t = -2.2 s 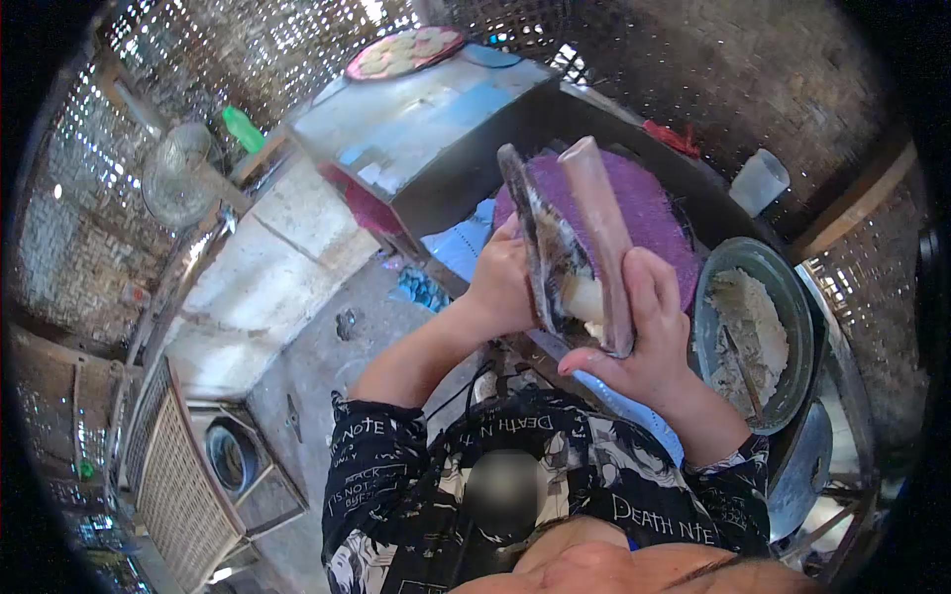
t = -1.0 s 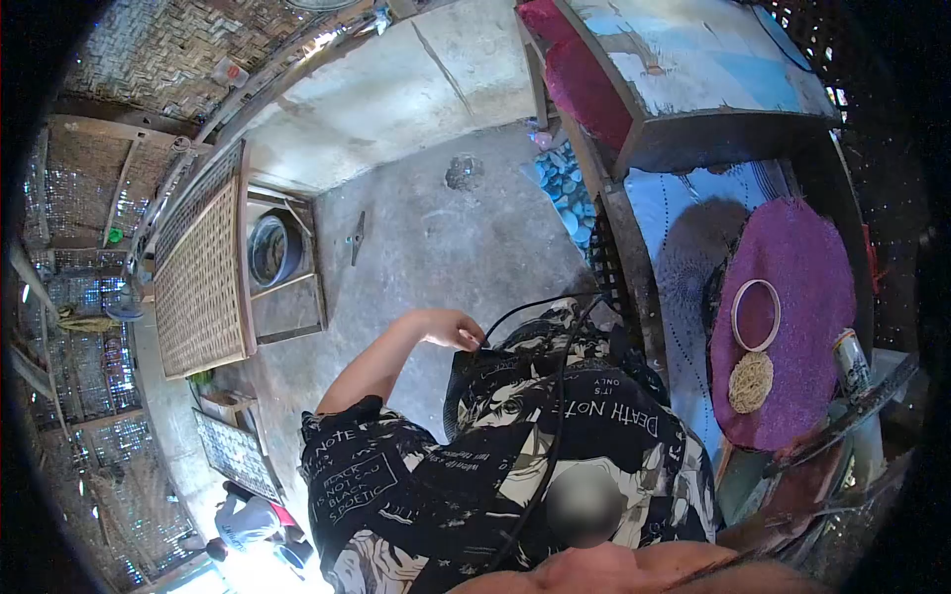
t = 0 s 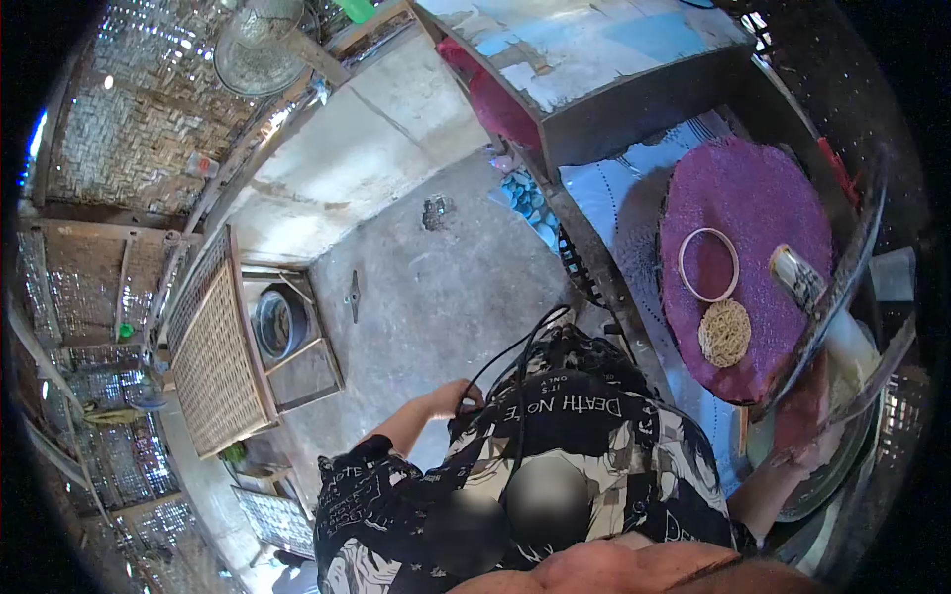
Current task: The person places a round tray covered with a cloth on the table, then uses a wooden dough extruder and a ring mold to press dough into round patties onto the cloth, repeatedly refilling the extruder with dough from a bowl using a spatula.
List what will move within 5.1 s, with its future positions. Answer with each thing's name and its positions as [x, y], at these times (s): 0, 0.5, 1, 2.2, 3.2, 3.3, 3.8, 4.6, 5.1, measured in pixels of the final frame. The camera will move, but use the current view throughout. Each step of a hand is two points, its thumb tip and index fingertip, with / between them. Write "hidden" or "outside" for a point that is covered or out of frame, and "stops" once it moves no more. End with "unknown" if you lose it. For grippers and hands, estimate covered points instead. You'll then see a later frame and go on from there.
wooden dough extruder: [840, 319] [817, 305] [727, 514] [708, 458] [705, 423] [710, 420] [704, 415] [705, 419] [804, 471]
left hand: [475, 412]/[480, 408] [480, 424]/[486, 418] [542, 392]/[551, 383] [557, 376]/[563, 372] [574, 368]/[598, 345] [561, 374]/[576, 363] [558, 372]/[590, 343] [531, 348]/[562, 354] [824, 254]/[865, 246]
right hand: [805, 449]/[814, 336] [805, 449]/[817, 317] [714, 586]/[742, 526] [666, 493]/[666, 484] [715, 446]/[738, 428] [711, 448]/[735, 428] [696, 446]/[735, 424] [696, 461]/[736, 445] [736, 544]/[761, 464]

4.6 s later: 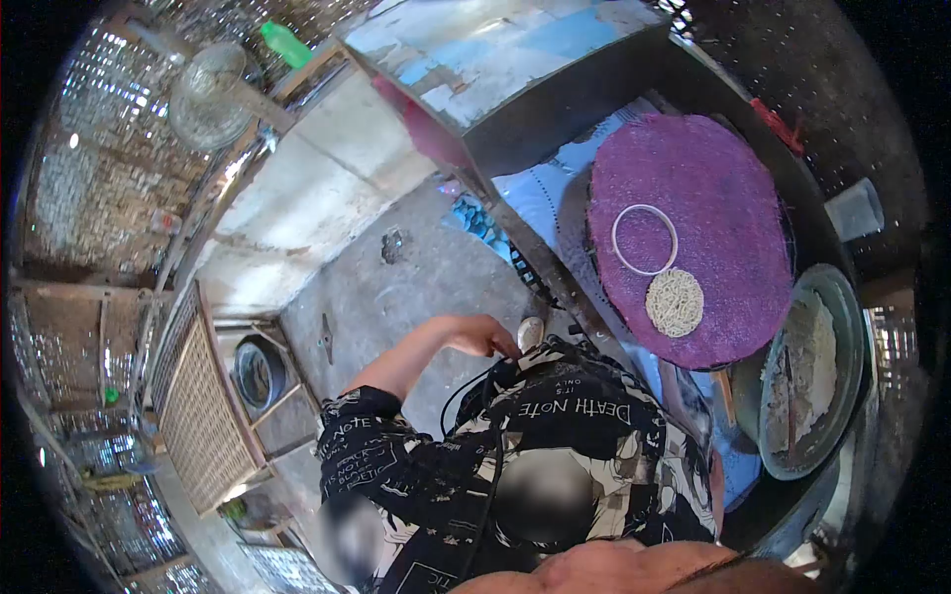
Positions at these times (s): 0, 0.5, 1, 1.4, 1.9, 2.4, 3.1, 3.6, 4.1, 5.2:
wooden dough extruder: [684, 398] [792, 423] [725, 253] [707, 230] [683, 198] [710, 213] [690, 218] [653, 147] [555, 125] [557, 124]
left hand: [487, 357]/[520, 357] [717, 174]/[787, 167] [732, 60]/[794, 34] [629, 53]/[684, 74] [584, 34]/[636, 51] [614, 57]/[657, 80] [593, 62]/[643, 84] [649, 155]/[658, 136] [601, 132]/[605, 118] [602, 130]/[602, 116]
right hand: [684, 441]/[723, 417] [734, 512]/[742, 426] [819, 368]/[683, 336] [775, 278]/[712, 306] [736, 246]/[700, 278] [749, 269]/[727, 299] [726, 279]/[713, 304] [677, 276]/[715, 216] [640, 296]/[689, 238] [684, 238]/[690, 240]

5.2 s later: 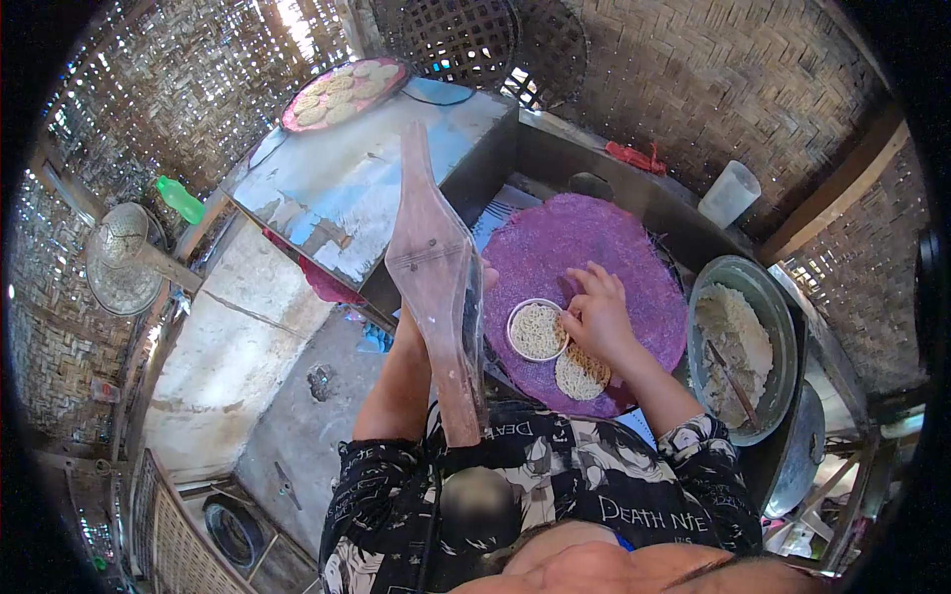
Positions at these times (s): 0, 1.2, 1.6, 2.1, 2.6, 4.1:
wooden dough extruder: [435, 275] [441, 263] [539, 242] [542, 254] [526, 237] [649, 279]
white ring mold: [536, 330] [520, 279] stops
left hand: [472, 269]/[470, 254] [476, 264]/[469, 255] [477, 193]/[506, 178] [432, 171]/[476, 164] [413, 151]/[459, 151] [641, 303]/[632, 283]
right hand: [569, 318]/[576, 316] [547, 270]/[556, 262] [591, 257]/[559, 303] [593, 258]/[594, 301] [569, 254]/[574, 282] [681, 312]/[685, 292]

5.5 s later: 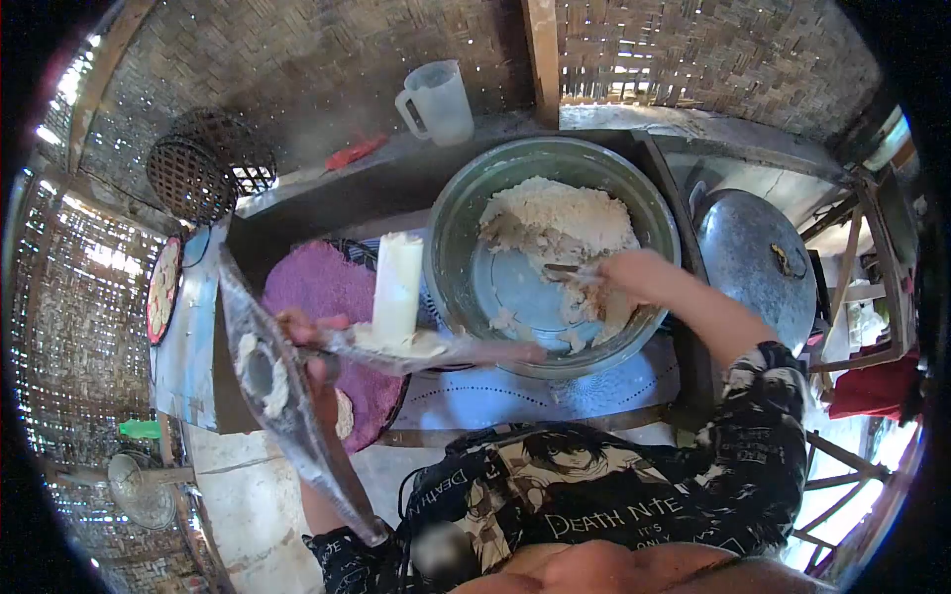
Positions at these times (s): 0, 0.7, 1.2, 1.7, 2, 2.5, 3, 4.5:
wooden dough extruder: [290, 371] [277, 387] [287, 382] [280, 390] stops
long wooden spatula: [591, 272] [615, 251] [567, 288] [596, 310] [546, 305] [542, 291] [586, 273] [587, 300]
left hand: [323, 370]/[292, 328] [323, 397]/[303, 367] [340, 392]/[315, 366] [337, 393]/[310, 373] [343, 395]/[316, 372] [333, 405]/[311, 377] [341, 408]/[314, 381] [344, 402]/[317, 382]
right hand: [618, 283]/[615, 273] [634, 268]/[631, 261] [587, 297]/[582, 290] [613, 311]/[609, 308] [558, 311]/[559, 307] [561, 298]/[554, 291] [602, 286]/[593, 273] [607, 306]/[603, 298]

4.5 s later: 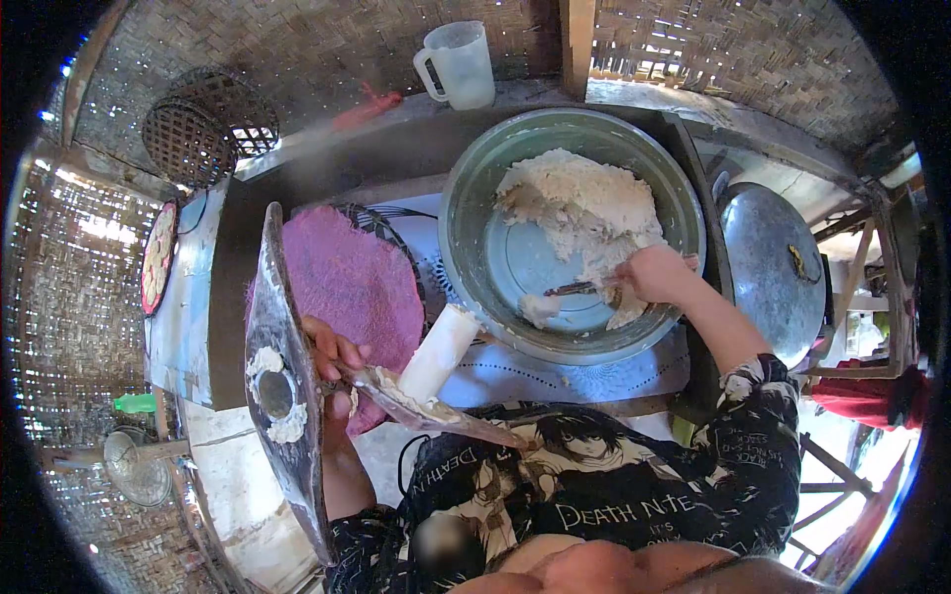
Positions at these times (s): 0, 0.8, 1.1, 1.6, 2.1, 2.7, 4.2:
wooden dough extruder: [291, 392] [313, 358] [449, 300] [482, 309] [439, 316] [454, 311] [428, 314]
long wooden spatula: [609, 282] [622, 292] [629, 248] [624, 258] [682, 204] [649, 248] [644, 203]
left hand: [362, 400]/[328, 373] [350, 343]/[338, 319] [459, 299]/[438, 257] [491, 301]/[477, 260] [464, 281]/[477, 249] [487, 285]/[493, 249] [444, 259]/[461, 243]
right hand: [632, 291]/[627, 283] [643, 300]/[636, 292] [657, 286]/[632, 262] [653, 277]/[637, 241] [735, 237]/[752, 212] [658, 276]/[675, 262] [658, 232]/[670, 203]

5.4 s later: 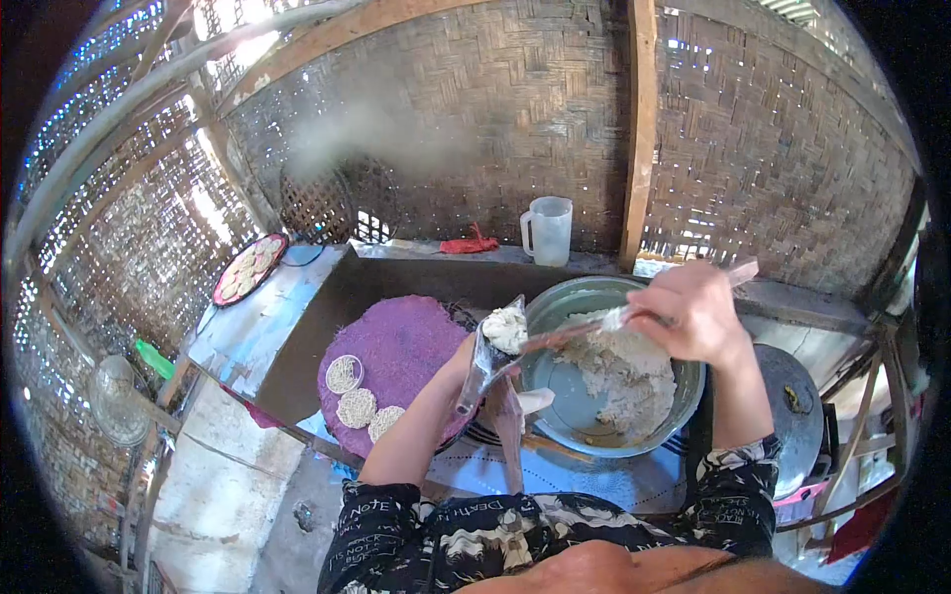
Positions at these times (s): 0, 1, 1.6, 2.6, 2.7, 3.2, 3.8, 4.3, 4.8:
wooden dough extruder: [493, 362] [509, 367] [507, 349] [547, 347] [547, 343] [576, 349] [580, 355] [565, 356] [451, 314]
long wooden spatula: [624, 315] [618, 314] [620, 288] [605, 328] [602, 341] [625, 348] [637, 360] [641, 367] [638, 424]
left hand: [516, 359]/[521, 330] [518, 361]/[513, 340] [521, 338]/[516, 313] [548, 334]/[544, 316] [549, 330]/[546, 318] [581, 340]/[570, 325] [586, 348]/[578, 341] [582, 346]/[590, 332] [486, 347]/[488, 319]
right hand: [637, 321]/[646, 311] [627, 321]/[635, 311] [630, 314]/[634, 295] [606, 342]/[613, 333] [606, 348]/[613, 339] [630, 357]/[638, 352] [635, 368]/[642, 366] [636, 378]/[642, 375] [591, 384]/[529, 392]

